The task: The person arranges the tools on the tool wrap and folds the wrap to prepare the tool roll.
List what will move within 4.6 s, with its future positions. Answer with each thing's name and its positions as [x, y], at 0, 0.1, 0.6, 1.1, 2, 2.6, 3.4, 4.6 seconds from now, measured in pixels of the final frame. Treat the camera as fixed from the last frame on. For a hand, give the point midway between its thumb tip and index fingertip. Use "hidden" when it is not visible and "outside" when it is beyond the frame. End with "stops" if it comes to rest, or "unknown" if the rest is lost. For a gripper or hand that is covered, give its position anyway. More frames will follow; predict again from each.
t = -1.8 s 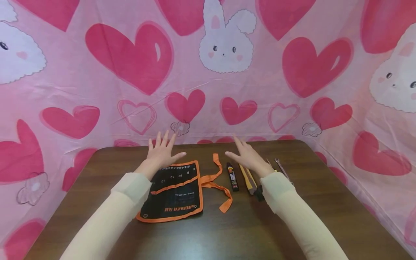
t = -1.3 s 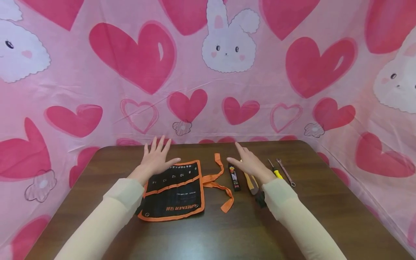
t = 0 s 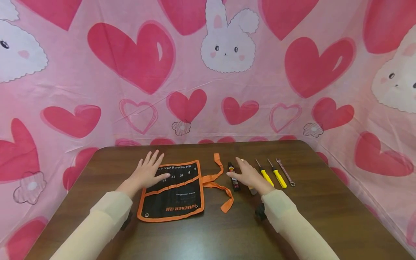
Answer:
left hand: [164, 166] [164, 166] [163, 171] [164, 178] [162, 183] [159, 182] [157, 186] [159, 190]
right hand: [232, 166] [232, 167] [232, 174] [232, 179] stops

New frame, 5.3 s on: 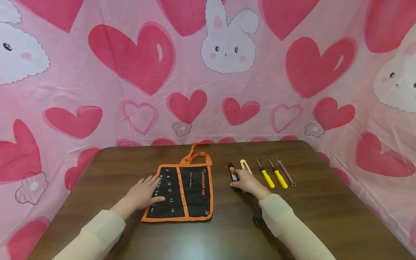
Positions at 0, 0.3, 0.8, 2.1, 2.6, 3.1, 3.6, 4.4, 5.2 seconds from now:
black blade case with label: [234, 176] [234, 176] [234, 176] [226, 173] [222, 178] [217, 186] [212, 196] [208, 204] [203, 207]
yellow utility knife: [245, 165] [245, 165] [245, 165] [236, 166] [249, 177] stops
right hand: [232, 180] [232, 180] [233, 179] [232, 179] [226, 183] [221, 191] [217, 200] [214, 208] [206, 210]

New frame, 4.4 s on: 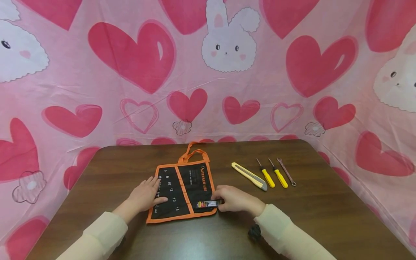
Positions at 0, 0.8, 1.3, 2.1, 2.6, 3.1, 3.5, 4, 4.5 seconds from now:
black blade case with label: [208, 204] [203, 207] [198, 207] stops
right hand: [215, 207] [206, 209] [201, 210] [201, 210] [202, 210] [195, 212] [192, 211] [194, 200] [208, 177]

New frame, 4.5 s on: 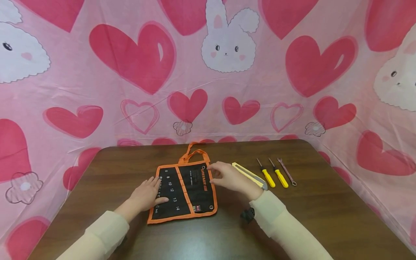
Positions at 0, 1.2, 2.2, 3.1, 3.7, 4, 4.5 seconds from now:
yellow utility knife: [250, 175] [250, 175] [250, 175] [250, 176] [249, 174] [246, 172] [242, 170]
right hand: [208, 178] [243, 163] [252, 174] [251, 179] [251, 177] [249, 176] [244, 174]

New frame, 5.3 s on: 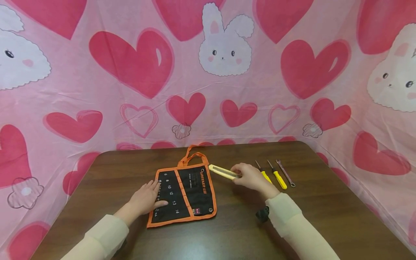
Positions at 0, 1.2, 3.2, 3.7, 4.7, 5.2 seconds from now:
yellow utility knife: [229, 174] [213, 191] [196, 199] [198, 198] [197, 198] [195, 199]
right hand: [232, 178] [217, 194] [197, 202] [206, 201] [206, 201] [200, 202]

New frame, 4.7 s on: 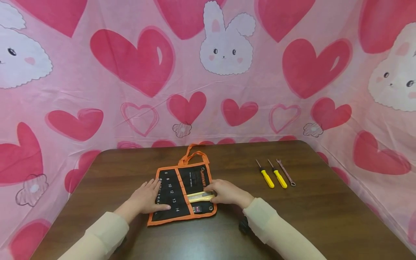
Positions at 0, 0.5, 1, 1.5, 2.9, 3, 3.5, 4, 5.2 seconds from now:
right hand: [206, 200] [201, 201] [198, 202] [202, 192] [239, 158] [242, 158] [256, 160] [261, 166] [264, 175]

